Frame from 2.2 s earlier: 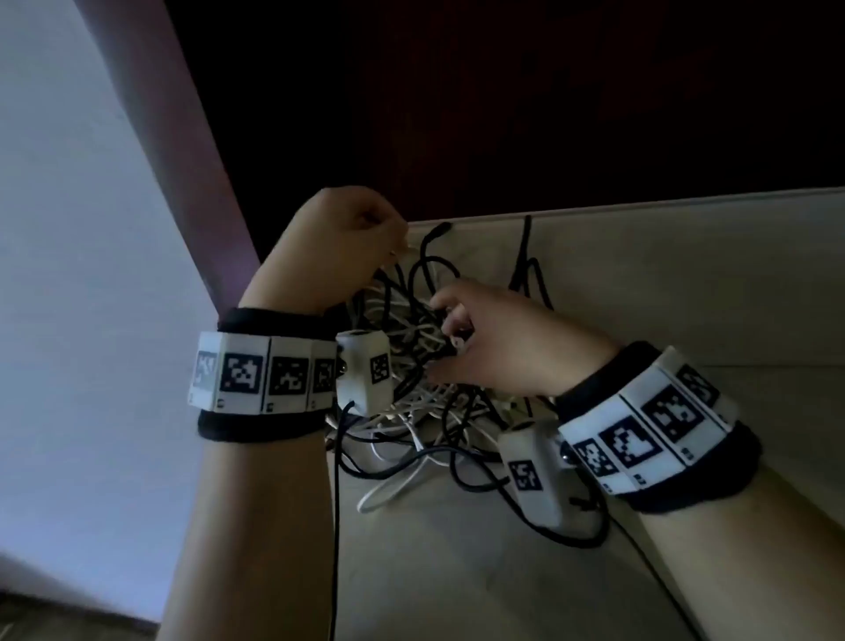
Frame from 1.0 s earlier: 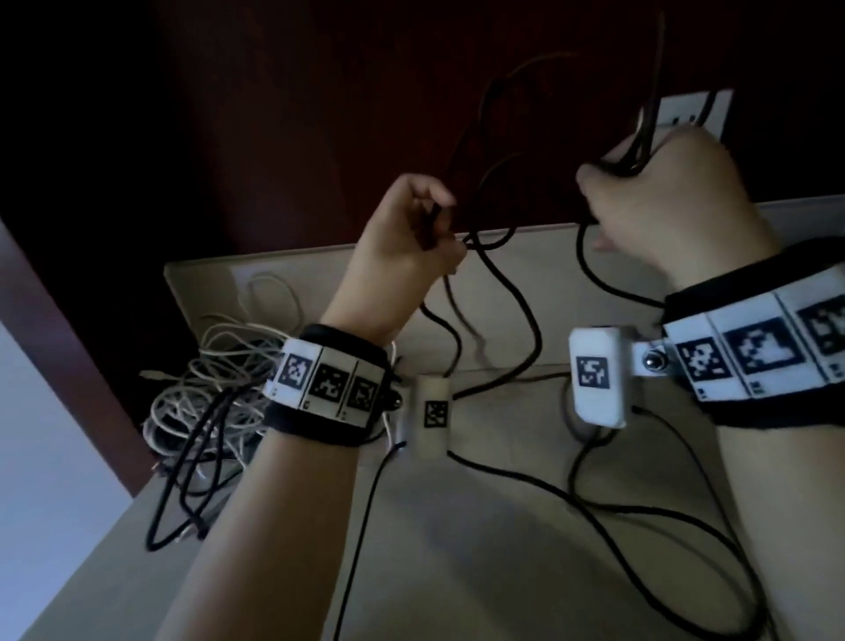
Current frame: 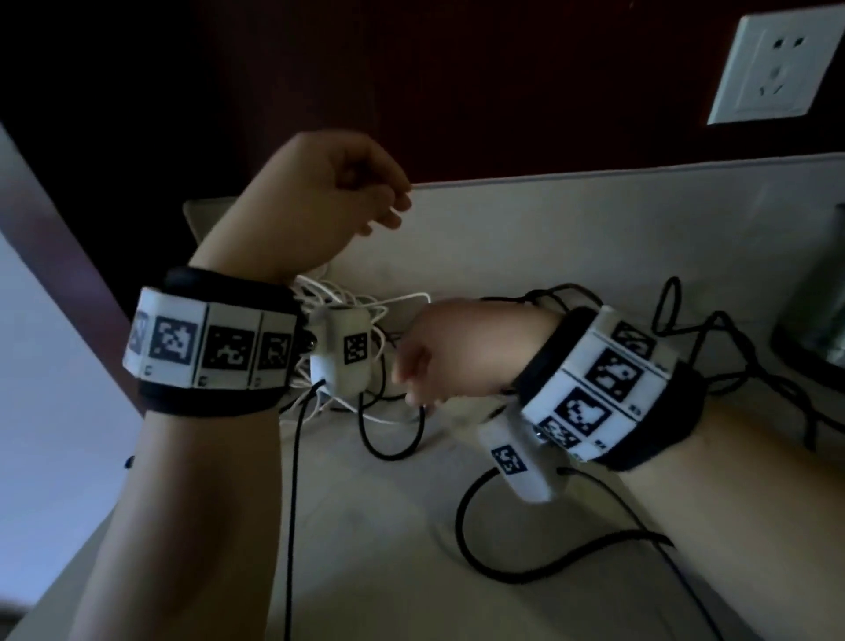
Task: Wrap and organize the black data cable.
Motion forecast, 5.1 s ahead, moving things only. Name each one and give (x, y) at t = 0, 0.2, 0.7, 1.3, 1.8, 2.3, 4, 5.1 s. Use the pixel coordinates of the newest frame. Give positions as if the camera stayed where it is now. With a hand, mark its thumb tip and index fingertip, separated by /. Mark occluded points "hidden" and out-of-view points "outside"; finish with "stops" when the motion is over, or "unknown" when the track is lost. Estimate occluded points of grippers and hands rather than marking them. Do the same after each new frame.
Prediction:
black data cable: (647, 363) (647, 363) (525, 314) (551, 303) (501, 279) (484, 245) (436, 194) (444, 206)
left hand: (387, 192)/(406, 190) (363, 182)/(382, 182) (372, 198)/(384, 191) (500, 355)/(504, 324) (449, 224)/(463, 247) (445, 229)/(468, 254) (325, 100)/(381, 160) (373, 115)/(445, 155)
right hand: (404, 391)/(411, 382) (322, 412)/(341, 398) (525, 197)/(512, 227) (621, 124)/(590, 156) (484, 207)/(487, 185) (510, 196)/(487, 225) (434, 217)/(416, 240) (461, 220)/(454, 237)

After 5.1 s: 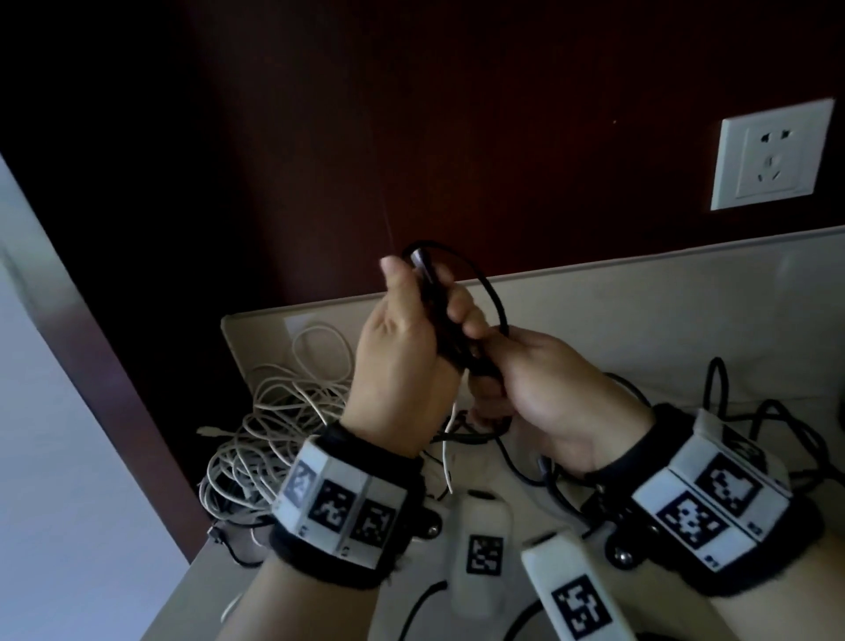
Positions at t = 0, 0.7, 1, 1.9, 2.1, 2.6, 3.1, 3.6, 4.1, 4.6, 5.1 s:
black data cable: (456, 330) (391, 330) (415, 314) (437, 332) (422, 312) (415, 316) (432, 307) (383, 333) (418, 334) (455, 308) (465, 316)
left hand: (385, 252)/(453, 282) (306, 244)/(334, 269) (320, 254)/(359, 274) (417, 274)/(434, 305) (356, 247)/(379, 268) (349, 244)/(385, 255) (349, 250)/(404, 273) (278, 258)/(282, 308) (398, 280)/(378, 334) (506, 281)/(500, 351) (457, 272)/(435, 342)
right hand: (475, 331)/(470, 349) (504, 330)/(502, 376) (524, 278)/(512, 322) (500, 327)/(462, 306) (496, 323)/(495, 364) (426, 370)/(440, 379) (465, 313)/(471, 348) (501, 349)/(536, 405) (529, 322)/(514, 354) (450, 347)/(464, 275) (484, 315)/(495, 356)

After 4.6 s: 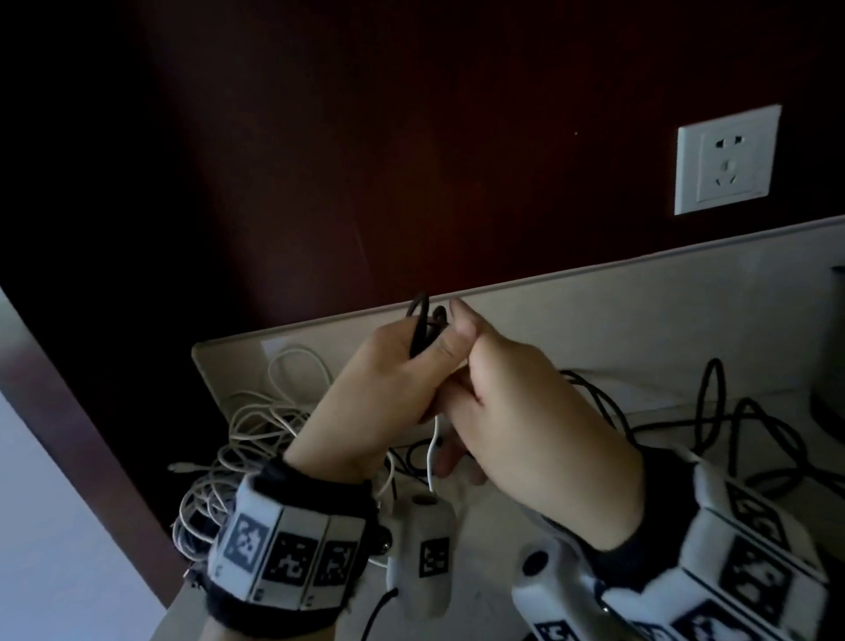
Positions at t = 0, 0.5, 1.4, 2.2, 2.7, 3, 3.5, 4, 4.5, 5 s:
black data cable: (425, 328) (435, 337) (397, 337) (415, 333) (409, 352) (416, 351) (414, 382) (419, 364) (377, 373) (415, 384)
left hand: (473, 300)/(474, 369) (420, 295)/(403, 367) (339, 275)/(394, 310) (366, 277)/(386, 329) (328, 285)/(372, 327) (349, 270)/(382, 324) (376, 294)/(349, 336) (359, 276)/(387, 303) (341, 293)/(357, 310) (398, 290)/(390, 357)
right hand: (423, 368)/(434, 293) (456, 333)/(469, 374) (429, 378)/(440, 431) (425, 387)/(480, 440) (432, 386)/(486, 429) (412, 401)/(443, 432) (406, 449)/(477, 474) (430, 409)/(428, 410) (463, 435)/(424, 443) (518, 386)/(526, 407)

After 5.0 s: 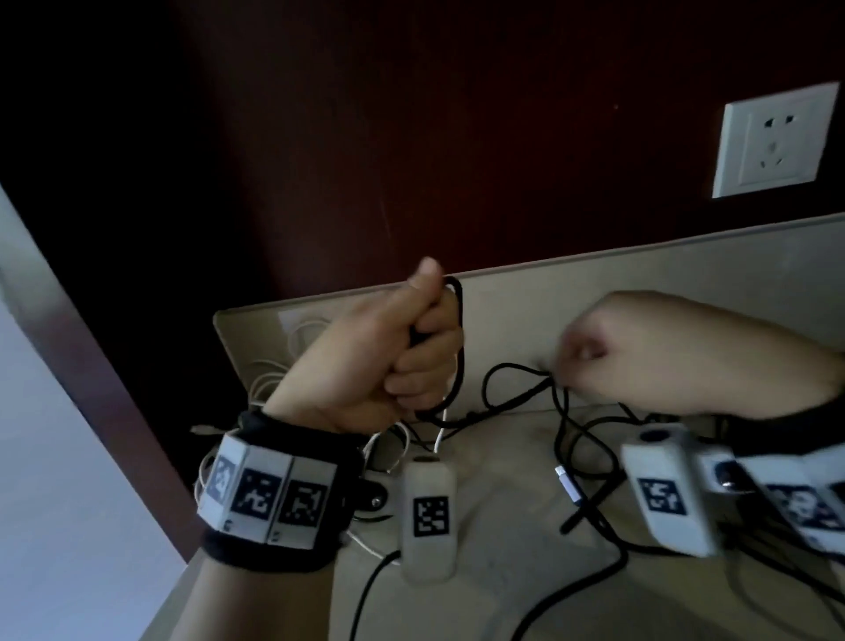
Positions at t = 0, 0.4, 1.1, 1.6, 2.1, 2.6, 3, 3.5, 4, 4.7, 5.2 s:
black data cable: (442, 357) (452, 363) (460, 339) (448, 347) (450, 367) (444, 357) (366, 342) (445, 353) (445, 355) (463, 348) (478, 370)
left hand: (431, 261)/(422, 328) (491, 295)/(494, 363) (438, 258)/(458, 300) (402, 230)/(380, 283) (429, 265)/(388, 312) (397, 271)/(379, 307) (308, 252)/(289, 291) (461, 295)/(479, 313) (456, 298)/(463, 315) (496, 317)/(488, 357) (496, 379)/(443, 372)
right hand: (544, 364)/(551, 386) (498, 310)/(484, 236) (459, 361)/(493, 434) (415, 424)/(433, 343) (424, 443)/(451, 430) (455, 393)/(482, 420) (539, 348)/(577, 400) (482, 318)/(474, 275) (510, 314)/(504, 297) (479, 357)/(479, 244) (476, 388)/(462, 312)

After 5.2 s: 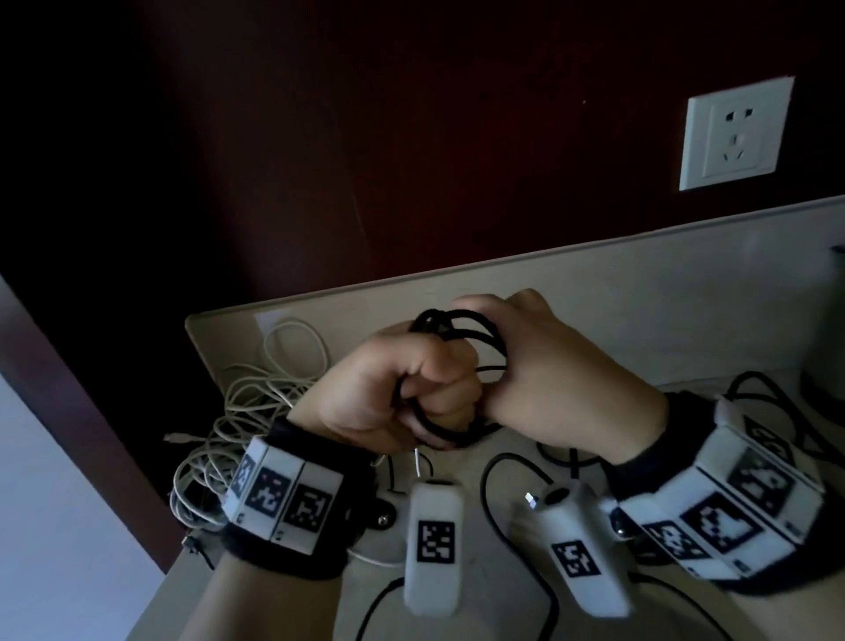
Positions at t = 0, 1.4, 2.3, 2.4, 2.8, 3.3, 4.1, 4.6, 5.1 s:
black data cable: (452, 367) (445, 311) (387, 317) (336, 311) (412, 336) (416, 343) (418, 330) (305, 327) (350, 320)
left hand: (467, 376)/(414, 370) (470, 329)/(486, 265) (394, 305)/(390, 264) (325, 295)/(326, 260) (426, 366)/(449, 295) (417, 371)/(445, 312) (458, 297)/(442, 273) (286, 289)/(281, 270) (346, 300)/(363, 248)
right hand: (451, 385)/(436, 309) (431, 387)/(452, 316) (426, 341)/(430, 353) (435, 342)/(427, 375) (459, 368)/(485, 372) (470, 326)/(502, 338) (440, 348)/(429, 361) (454, 363)/(462, 406) (468, 340)/(478, 377)

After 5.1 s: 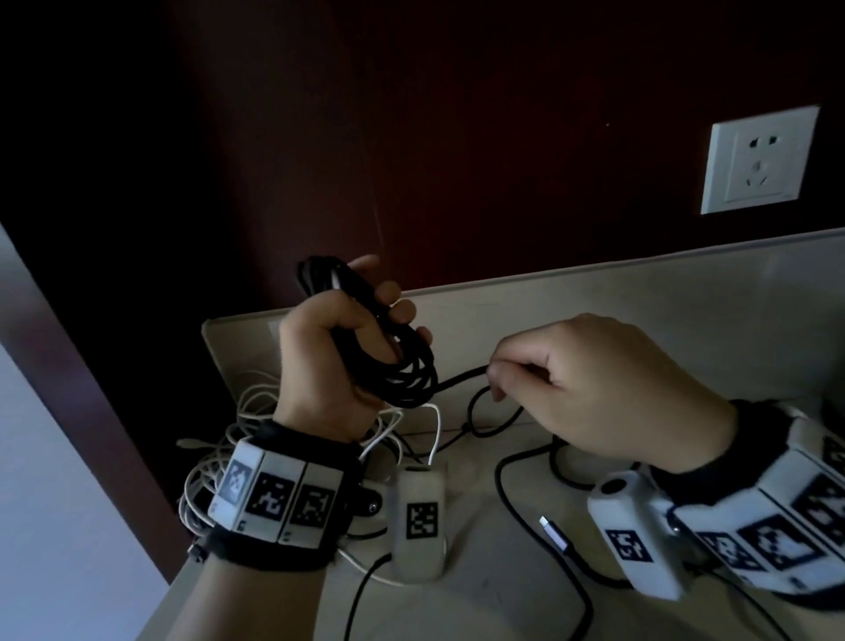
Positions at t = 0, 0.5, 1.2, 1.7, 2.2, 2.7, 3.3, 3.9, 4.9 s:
black data cable: (374, 333) (433, 366) (382, 345) (445, 359) (401, 346) (401, 352) (404, 346) (391, 345) (327, 334)
left hand: (371, 313)/(388, 261) (441, 370)/(468, 321) (383, 313)/(378, 291) (466, 296)/(467, 294) (420, 313)/(385, 301) (400, 317)/(380, 312) (413, 377)/(436, 294) (408, 333)/(407, 294) (314, 289)/(302, 302)
right hand: (492, 358)/(500, 395) (491, 343)/(530, 377) (472, 353)/(484, 407) (470, 358)/(508, 410) (464, 331)/(449, 353) (460, 406)/(469, 377) (507, 354)/(527, 391) (504, 326)/(475, 349) (473, 382)/(483, 411)

